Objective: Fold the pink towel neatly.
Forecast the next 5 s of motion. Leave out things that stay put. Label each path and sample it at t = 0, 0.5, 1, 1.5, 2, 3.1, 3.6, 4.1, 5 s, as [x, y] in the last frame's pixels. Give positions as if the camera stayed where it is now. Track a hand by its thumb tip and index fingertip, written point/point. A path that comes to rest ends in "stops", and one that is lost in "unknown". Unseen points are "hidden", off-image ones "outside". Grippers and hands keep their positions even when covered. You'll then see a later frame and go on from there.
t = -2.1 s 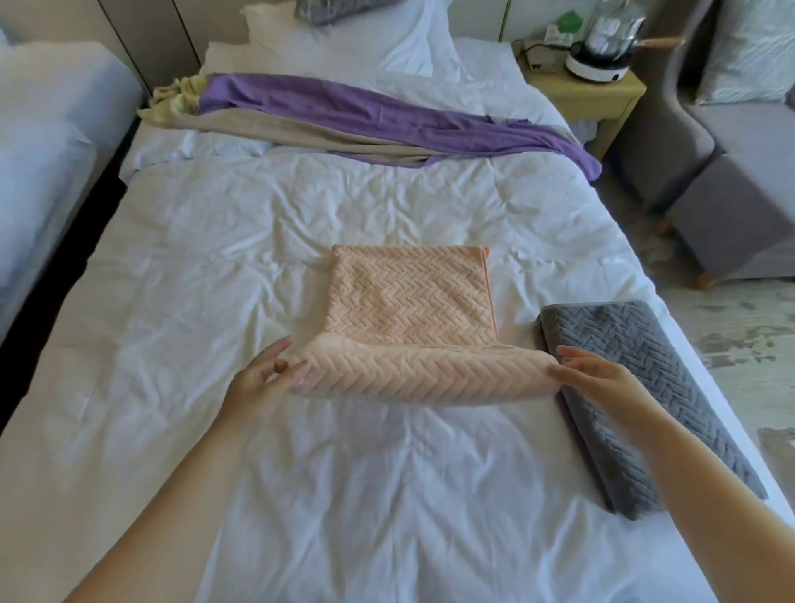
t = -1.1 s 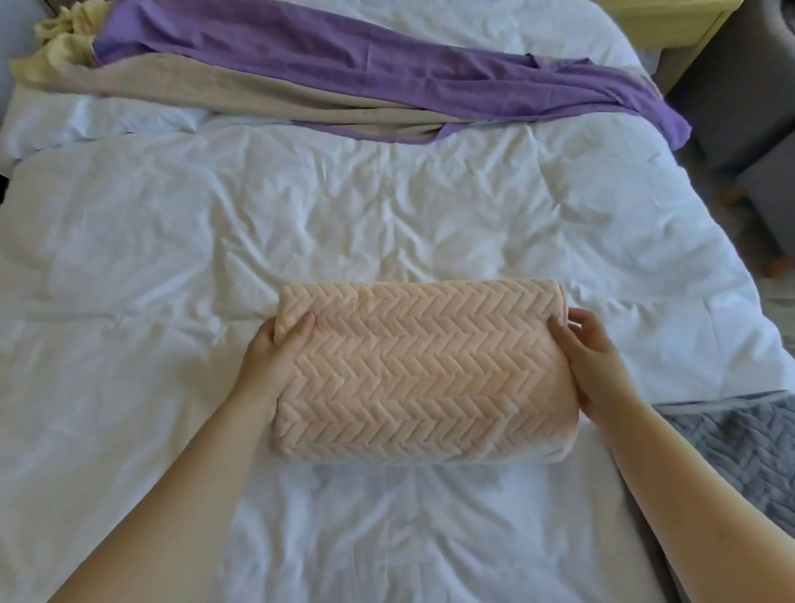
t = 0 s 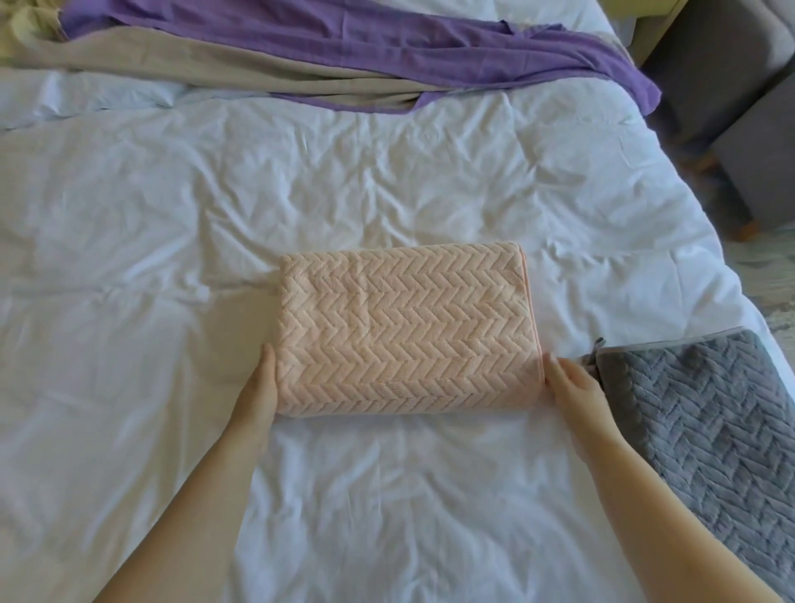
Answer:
pink herringbone towel: [409, 331] [406, 324] [407, 329] [408, 331] [411, 319] [406, 324] [493, 370] [600, 541] [781, 597]
left hand: [275, 345]/[291, 347] [286, 334]/[304, 335] [305, 292]/[312, 298] [325, 272]/[292, 251] [325, 247]/[326, 269] [316, 292]/[325, 314] [372, 289]/[364, 298] [483, 412]/[464, 411] [639, 467]/[591, 444]
right hand: [542, 356]/[528, 366] [540, 338]/[533, 348] [510, 301]/[508, 308] [494, 285]/[537, 256] [493, 245]/[491, 262] [498, 287]/[489, 305] [661, 369]/[628, 374] outside outside

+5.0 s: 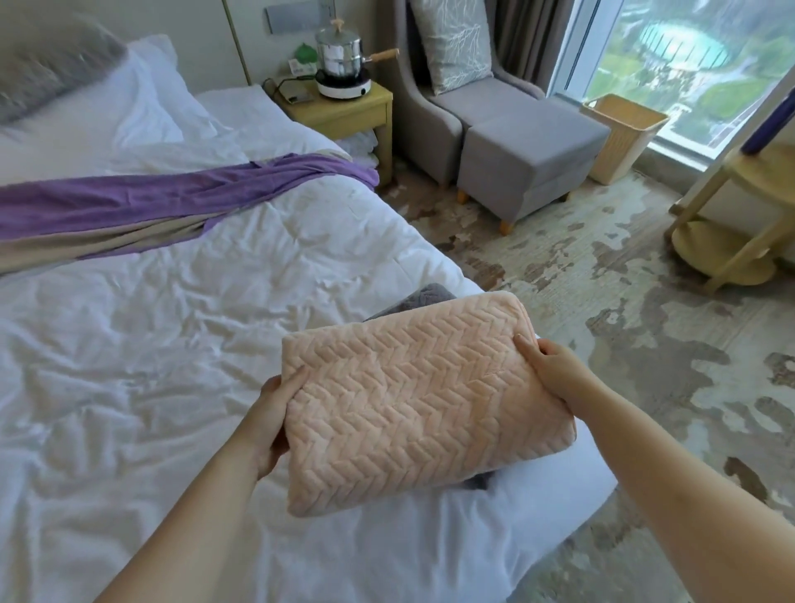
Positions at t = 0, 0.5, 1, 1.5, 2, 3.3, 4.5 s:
pink herringbone towel: [422, 400] [450, 385] [457, 382] [449, 381] [460, 363] [467, 359] [482, 356]
left hand: [310, 365]/[318, 376] [364, 406]/[355, 416] [433, 327]/[394, 331] [415, 322]/[401, 328] [414, 350]/[411, 365] [464, 418]/[444, 444] [482, 383]/[434, 389]
right hand: [516, 329]/[513, 350] [500, 309]/[514, 334] [549, 342]/[564, 369] [513, 343]/[531, 344] [486, 307]/[494, 312] [528, 341]/[526, 333] [544, 350]/[521, 326]

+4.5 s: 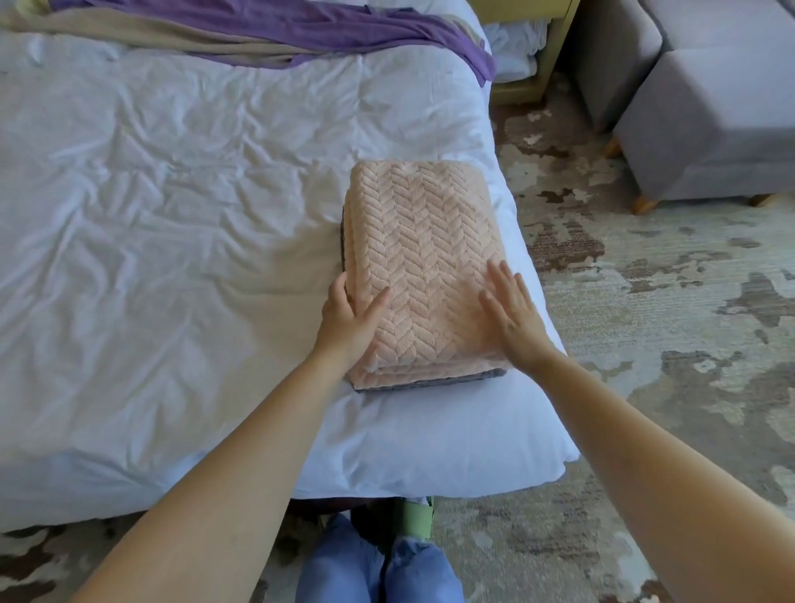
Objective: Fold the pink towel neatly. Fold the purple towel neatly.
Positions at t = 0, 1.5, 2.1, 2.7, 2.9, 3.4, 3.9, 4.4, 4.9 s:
left hand: [389, 286]/[355, 275] [388, 227]/[376, 203] [402, 248]/[394, 212] [406, 318]/[391, 274] [385, 310]/[383, 276] [196, 242]/[191, 220] [177, 182]/[164, 154] [211, 124]/[192, 110] [215, 126]/[202, 110]
right hand: [481, 291]/[486, 261] [423, 213]/[431, 187] [432, 242]/[442, 215] [431, 312]/[445, 275] [437, 303]/[452, 275] [326, 242]/[334, 228] [264, 197]/[277, 171] [259, 123]/[270, 102] [277, 73]/[285, 71]

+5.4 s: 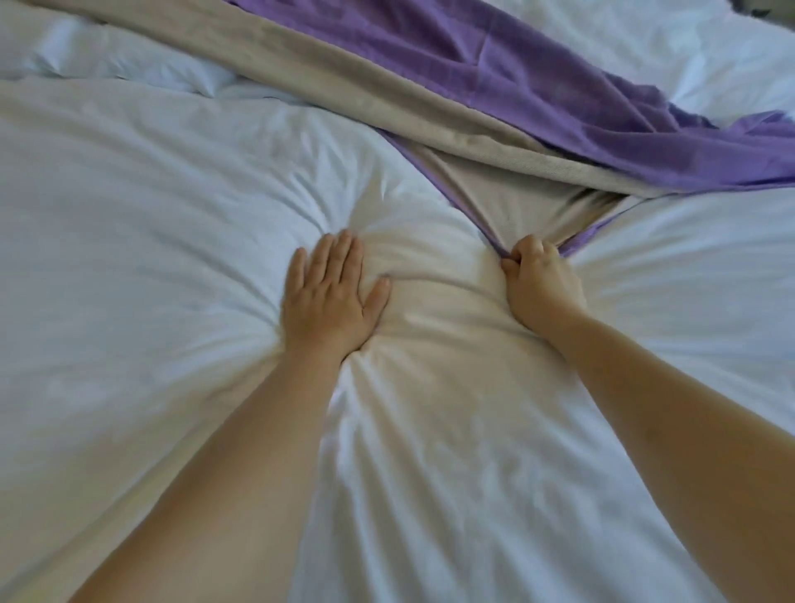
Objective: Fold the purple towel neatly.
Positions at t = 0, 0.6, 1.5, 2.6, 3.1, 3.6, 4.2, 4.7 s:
purple towel with beige and yellow panels: [484, 106] [516, 523] hidden hidden hidden hidden hidden hidden
left hand: [381, 279]/[351, 241] outside unknown
right hand: [508, 257]/[518, 258] outside unknown

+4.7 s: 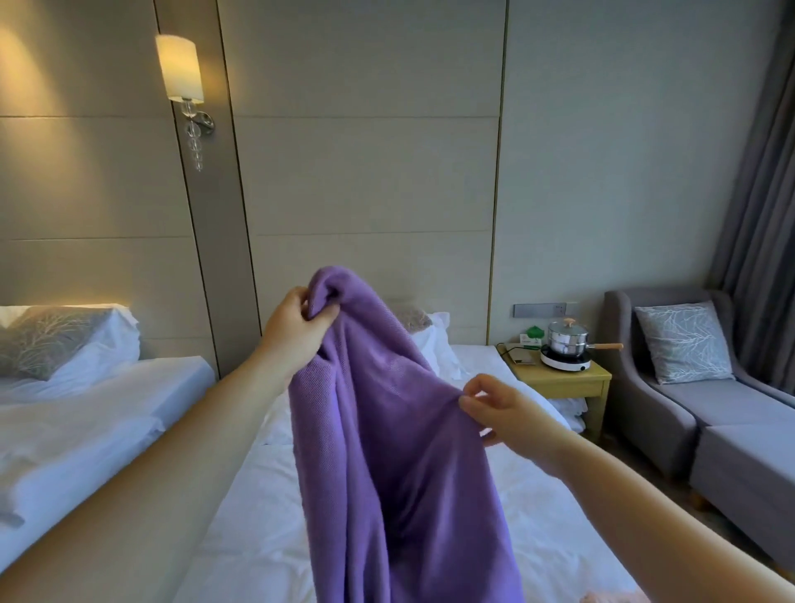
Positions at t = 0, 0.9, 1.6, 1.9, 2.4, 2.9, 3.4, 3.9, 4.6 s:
purple towel with beige and yellow panels: [397, 460] [387, 467] [398, 496] [389, 479] [373, 412] [370, 426] [331, 393] [379, 462] [376, 437]
left hand: [339, 304]/[332, 296] [376, 317]/[378, 328] [420, 411]/[409, 361] [412, 352]/[415, 351] [392, 260]/[403, 262] [405, 251]/[412, 269] [317, 169]/[342, 186] [428, 366]/[418, 344] [413, 272]/[411, 286]
right hand: [457, 402]/[462, 407] [403, 479]/[409, 427] [401, 359]/[421, 371] [417, 334]/[427, 347] [408, 310]/[415, 312] [393, 374]/[389, 378] [369, 429]/[359, 432] [420, 328]/[413, 338] [405, 380]/[393, 364]

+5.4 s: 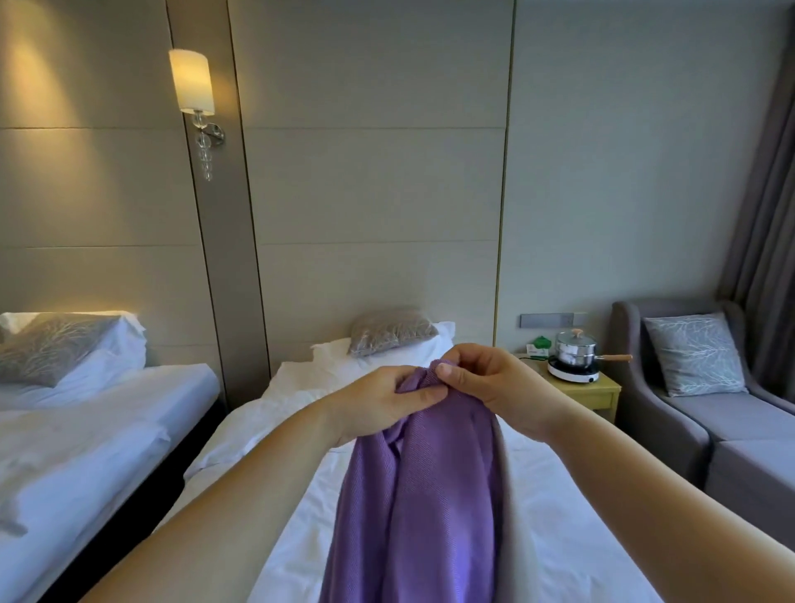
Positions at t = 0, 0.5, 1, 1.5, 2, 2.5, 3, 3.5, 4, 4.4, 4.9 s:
purple towel with beige and yellow panels: [425, 504] [392, 461] [387, 464] [380, 467] [425, 501] [426, 505] [414, 504] [413, 494] [405, 495] [402, 502] [399, 505]
left hand: [448, 384]/[449, 388] [417, 309]/[425, 312] [410, 311]/[415, 313] [325, 296]/[322, 307] [467, 412]/[466, 372] [466, 427]/[472, 419] [452, 420]/[441, 417] [413, 413]/[398, 404] [432, 412]/[412, 397] [437, 393]/[440, 387] [446, 408]/[443, 392]
right hand: [435, 366]/[434, 378] [454, 365]/[439, 346] [413, 442]/[406, 428] [465, 467]/[482, 458] [452, 405]/[473, 410] [466, 430]/[475, 424] [448, 414]/[475, 410] [476, 397]/[477, 407] [454, 365]/[459, 372] [441, 402]/[446, 391] [436, 394]/[440, 386]

